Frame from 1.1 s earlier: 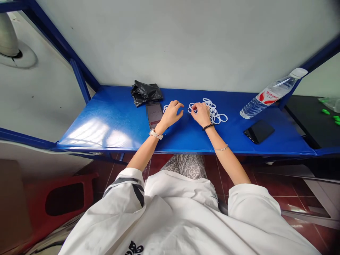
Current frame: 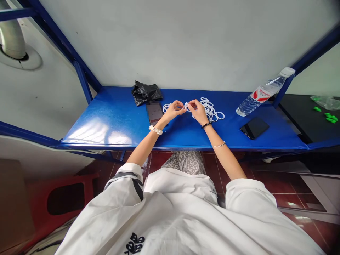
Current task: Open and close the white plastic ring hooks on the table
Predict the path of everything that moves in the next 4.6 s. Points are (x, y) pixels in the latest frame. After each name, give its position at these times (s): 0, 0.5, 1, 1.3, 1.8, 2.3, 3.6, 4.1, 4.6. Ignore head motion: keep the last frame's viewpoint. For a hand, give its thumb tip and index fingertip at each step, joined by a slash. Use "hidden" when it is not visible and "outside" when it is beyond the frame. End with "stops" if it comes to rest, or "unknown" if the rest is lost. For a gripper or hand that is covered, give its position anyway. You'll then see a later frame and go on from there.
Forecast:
left hand: (187, 109)/(183, 107) (189, 111)/(185, 109) (186, 108)/(184, 109) (185, 107)/(184, 109) (186, 107)/(182, 109) (185, 108)/(184, 110) (192, 115)/(184, 111) (194, 113)/(183, 112) (193, 111)/(183, 111)

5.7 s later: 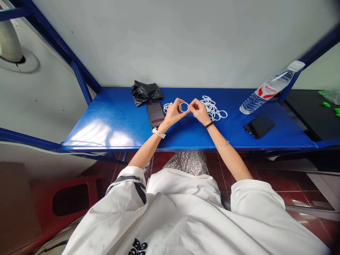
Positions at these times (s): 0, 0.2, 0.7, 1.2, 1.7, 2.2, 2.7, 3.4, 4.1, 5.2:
white plastic ring hook: (184, 108) (184, 108) (183, 108) (182, 106) (182, 107) (184, 104) (183, 106) (183, 109) (184, 110) (173, 108)
left hand: (190, 111)/(184, 104) (191, 111)/(184, 105) (188, 110)/(183, 104) (186, 109)/(182, 107) (184, 111)/(180, 109) (190, 106)/(187, 104) (190, 109)/(186, 109) (189, 106)/(185, 115) (189, 111)/(181, 113) (175, 109)/(172, 105)

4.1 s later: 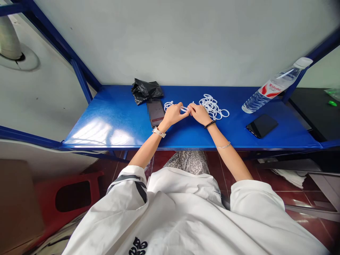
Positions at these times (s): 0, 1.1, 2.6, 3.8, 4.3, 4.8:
white plastic ring hook: (185, 109) (173, 106) hidden hidden hidden hidden
white plastic ring hook: hidden (192, 106) (188, 103) (187, 108) stops
left hand: (190, 110)/(182, 112) (175, 108)/(173, 104) (188, 107)/(185, 105) (192, 111)/(189, 105) (191, 111)/(188, 107) (188, 111)/(186, 108)
right hand: (188, 106)/(188, 113) (193, 107)/(190, 107) (187, 111)/(186, 111) (186, 104)/(187, 107) stops

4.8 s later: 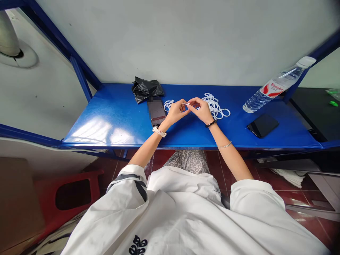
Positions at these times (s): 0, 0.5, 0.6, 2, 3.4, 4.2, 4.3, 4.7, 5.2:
white plastic ring hook: (186, 106) (188, 108) (188, 108) (173, 102) hidden hidden hidden hidden hidden
white plastic ring hook: hidden hidden hidden (200, 110) (185, 106) (175, 101) stops
left hand: (189, 110)/(187, 107) (189, 111)/(186, 111) (190, 112)/(186, 112) (173, 104)/(173, 106) (187, 109)/(183, 110) (174, 108)/(176, 104) (174, 107)/(176, 104) (177, 108)/(181, 103) (183, 110)/(186, 110)
right hand: (185, 105)/(187, 104) (185, 106)/(189, 108) (185, 105)/(189, 109) (197, 107)/(196, 107) (187, 107)/(185, 108) (192, 113)/(192, 108) (193, 113)/(192, 109) (196, 117)/(191, 109) (193, 113)/(189, 104)

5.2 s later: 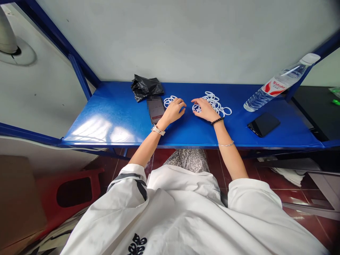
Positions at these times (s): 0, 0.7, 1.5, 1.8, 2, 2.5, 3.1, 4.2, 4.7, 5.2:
white plastic ring hook: (196, 108) (190, 110) (187, 110) (185, 110) (185, 109) (185, 108) (185, 109) (193, 102) (194, 104) (189, 106)
left hand: (183, 108)/(186, 108) (186, 111)/(186, 113) (182, 110)/(182, 111) (180, 109)/(182, 109) (181, 107)/(180, 111) (184, 103)/(180, 113) (184, 106)/(181, 115) (192, 100)/(195, 109) (195, 105)/(191, 110) (191, 104)/(186, 110)
right hand: (194, 111)/(190, 103) (188, 114)/(183, 108) (189, 110)/(185, 109) (196, 108)/(187, 107) (200, 107)/(191, 107) (189, 110)/(186, 108) (190, 108)/(189, 110) (193, 99)/(194, 106) (194, 97)/(195, 104) (190, 100)/(194, 108)

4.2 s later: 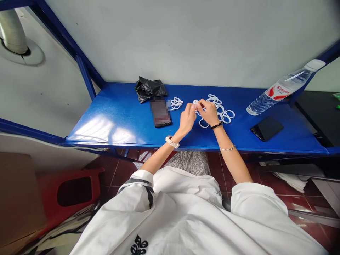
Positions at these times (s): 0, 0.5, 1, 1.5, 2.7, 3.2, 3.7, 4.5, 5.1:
white plastic ring hook: (195, 104) (197, 106) (192, 108) (188, 106) (174, 91) hidden hidden hidden hidden
white plastic ring hook: hidden hidden hidden hidden (195, 109) (188, 113) (190, 116) (192, 112) (188, 112)
left hand: (195, 102)/(198, 111) (198, 107)/(194, 112) (194, 106)/(188, 112) (192, 105)/(187, 109) (175, 87)/(174, 101) (195, 114)/(186, 115) (199, 117)/(190, 119) (200, 111)/(192, 116) (194, 112)/(189, 112)
right hand: (196, 101)/(197, 109) (197, 100)/(198, 106) (193, 102)/(196, 110) (193, 103)/(193, 108) (193, 103)/(190, 108) (190, 106)/(193, 112) (189, 109)/(195, 114) (192, 107)/(200, 113) (190, 105)/(195, 112)

